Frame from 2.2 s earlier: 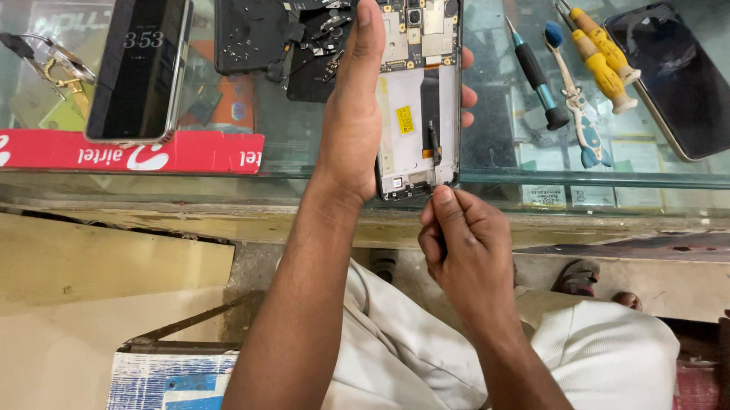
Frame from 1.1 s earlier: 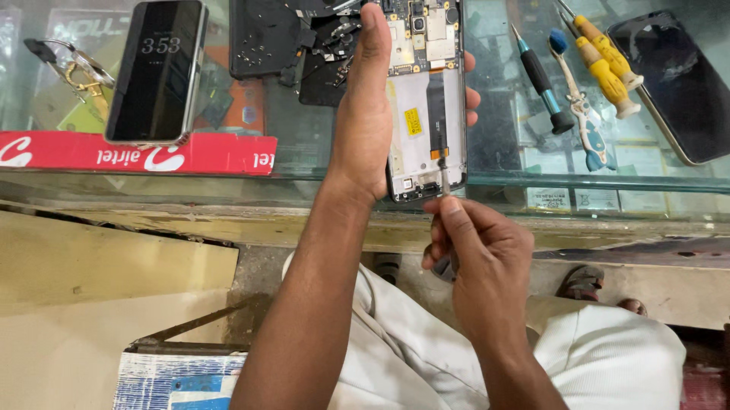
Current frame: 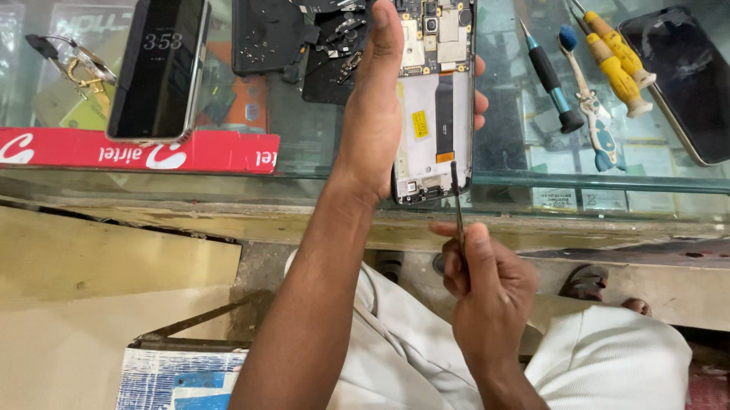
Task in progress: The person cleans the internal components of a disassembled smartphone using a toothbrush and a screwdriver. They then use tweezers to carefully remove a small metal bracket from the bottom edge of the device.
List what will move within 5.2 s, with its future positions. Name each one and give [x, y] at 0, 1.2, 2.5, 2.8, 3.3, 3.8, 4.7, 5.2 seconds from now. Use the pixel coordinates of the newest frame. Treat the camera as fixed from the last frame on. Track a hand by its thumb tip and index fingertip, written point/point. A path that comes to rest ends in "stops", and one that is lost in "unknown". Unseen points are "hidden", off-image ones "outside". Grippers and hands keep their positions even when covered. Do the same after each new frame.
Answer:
thin metal scraping tool with dark tip: [460, 220] [444, 194] [442, 197] [440, 206] [467, 206] [434, 201] [436, 192] [438, 232]
left hand: [370, 16]/[454, 31] [364, 18]/[460, 38] [365, 11]/[461, 33] [366, 7]/[453, 38] [355, 7]/[453, 35] [363, 7]/[452, 34] [366, 6]/[445, 9] outside/[449, 25]
right hand: [468, 230]/[434, 236] [449, 210]/[427, 217] [443, 211]/[421, 219] [438, 219]/[416, 235] [484, 219]/[441, 230] [439, 213]/[414, 229] [440, 204]/[421, 225] [446, 247]/[430, 275]

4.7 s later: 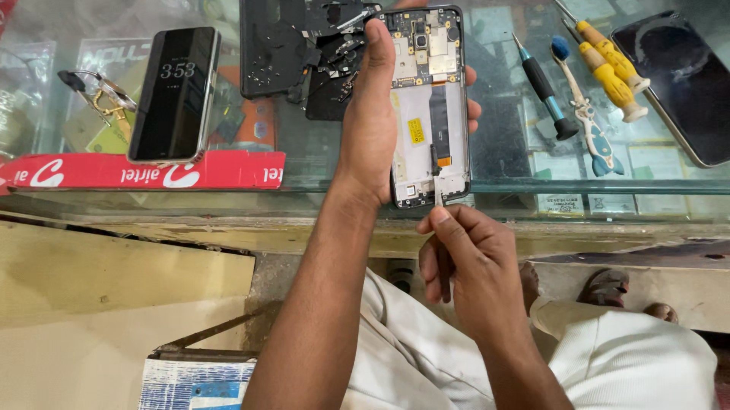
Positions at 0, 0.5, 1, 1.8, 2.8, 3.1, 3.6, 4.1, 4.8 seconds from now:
thin metal scraping tool with dark tip: [439, 202] [443, 241] [437, 196] [444, 226] [435, 211] [435, 238] [443, 199] [442, 211] [441, 196]
left hand: [362, 32]/[439, 28] [357, 24]/[444, 43] [350, 24]/[444, 46] [365, 42]/[420, 7] [353, 36]/[432, 39] [347, 30]/[438, 42] [350, 34]/[444, 48] stops
right hand: [443, 214]/[425, 235] [451, 256]/[436, 284] [442, 211]/[427, 231] [446, 236]/[441, 247] [438, 223]/[434, 243] [439, 245]/[433, 266] [446, 208]/[442, 214] [444, 223]/[425, 235] [440, 206]/[431, 214]

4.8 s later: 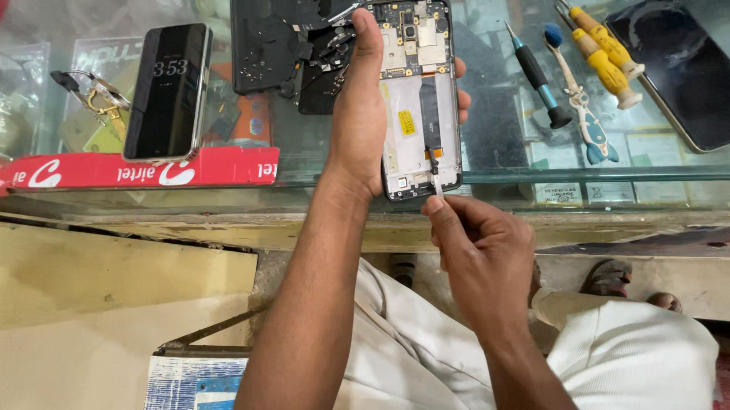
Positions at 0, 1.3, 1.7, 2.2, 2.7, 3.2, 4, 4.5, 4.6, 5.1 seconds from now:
thin metal scraping tool with dark tip: [438, 189] [443, 201] [435, 195] [445, 218] [436, 193] [432, 183] [433, 190] [436, 195] [437, 195] [413, 261]
left hand: [344, 18]/[439, 44] [339, 13]/[439, 40] [340, 29]/[433, 43] [341, 27]/outside [343, 26]/[437, 40] [328, 24]/[427, 39] [331, 25]/[431, 49] [339, 27]/[425, 34] [340, 35]/[421, 31] [324, 22]/[437, 48]
right hand: [437, 198]/[428, 207] [457, 211]/[423, 233] [440, 205]/[425, 238] [452, 225]/[432, 250] [434, 206]/[422, 207] [432, 193]/[416, 205] [428, 205]/[437, 196] [432, 212]/[441, 204] [431, 212]/[440, 203] [411, 269]/[417, 257]

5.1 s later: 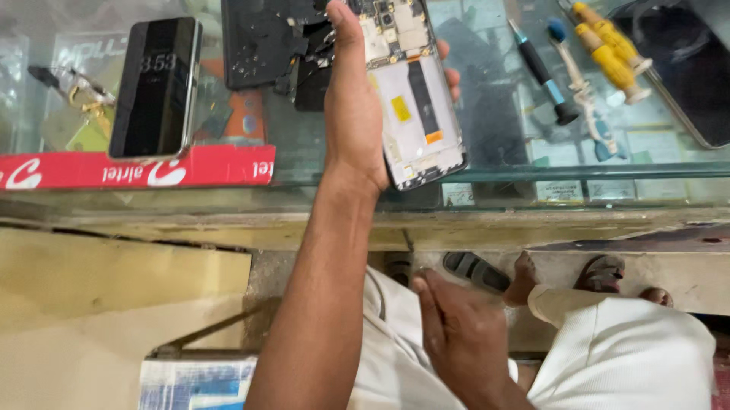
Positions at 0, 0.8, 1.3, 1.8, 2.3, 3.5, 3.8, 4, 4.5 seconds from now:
thin metal scraping tool with dark tip: [414, 262] [434, 182] [443, 214] [440, 184] [428, 177] [434, 208] [429, 259] [458, 230] [427, 207]
left hand: [322, 13]/[438, 42] [325, 13]/[433, 41] [321, 5]/[436, 49] [320, 1]/[438, 49] [321, 15]/[412, 9] [317, 17]/[420, 31] [315, 8]/[425, 35] [305, 15]/[388, 3] [319, 22]/[429, 49]
right hand: [412, 270]/[419, 258] [439, 190]/[421, 223] [452, 224]/[424, 239] [435, 191]/[442, 181] [432, 190]/[425, 199] [442, 225]/[435, 255] [431, 254]/[425, 272] [462, 242]/[438, 249] [437, 222]/[423, 242]

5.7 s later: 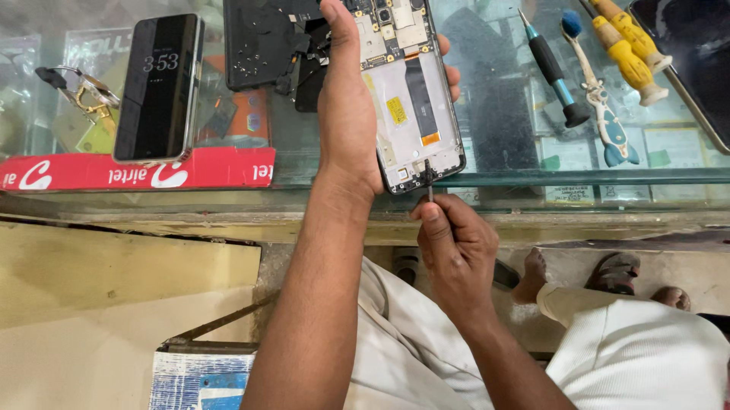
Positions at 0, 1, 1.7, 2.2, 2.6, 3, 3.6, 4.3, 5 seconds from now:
thin metal scraping tool with dark tip: [431, 197] [434, 187] [433, 196] [433, 191] [460, 224] [440, 192] [434, 247] [439, 191] [440, 187]
left hand: [312, 11]/[431, 43] [315, 14]/[432, 44] [307, 9]/[429, 39] [306, 5]/[429, 39] outside/[431, 23] [321, 13]/[429, 32] [307, 7]/[424, 34] [323, 17]/[436, 41] [321, 14]/[422, 26]
right hand: [429, 207]/[416, 217] [432, 201]/[419, 202] [432, 208]/[415, 214] [436, 207]/[420, 214] [466, 229]/[437, 221] [437, 201]/[419, 210] [436, 242]/[422, 249] [440, 203]/[428, 231] [448, 207]/[426, 217]

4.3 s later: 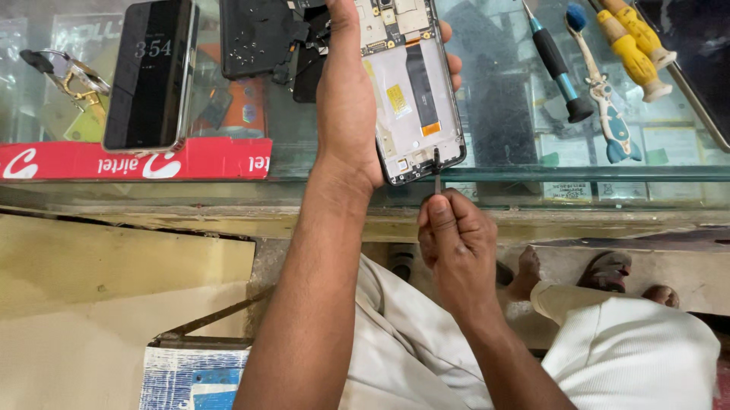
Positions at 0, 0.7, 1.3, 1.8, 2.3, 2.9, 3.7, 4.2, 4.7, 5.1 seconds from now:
thin metal scraping tool with dark tip: [438, 187] [439, 183] [426, 207] [435, 180] [434, 187] [432, 181] [431, 187] [438, 182] [425, 187] [411, 223]
left hand: [323, 5]/[438, 32] [321, 2]/[424, 16] outside/[436, 27] outside/[434, 31] outside/[432, 29] outside/[432, 28] outside/[437, 30] outside/[419, 17] outside/[428, 28] outside/[435, 25]
right hand: [439, 199]/[426, 227] [447, 203]/[424, 213] [430, 225]/[422, 251] [437, 201]/[420, 213] [435, 205]/[424, 225] [435, 197]/[418, 206] [433, 205]/[414, 219] [443, 201]/[420, 204] [426, 201]/[410, 218] [415, 231]/[406, 247]

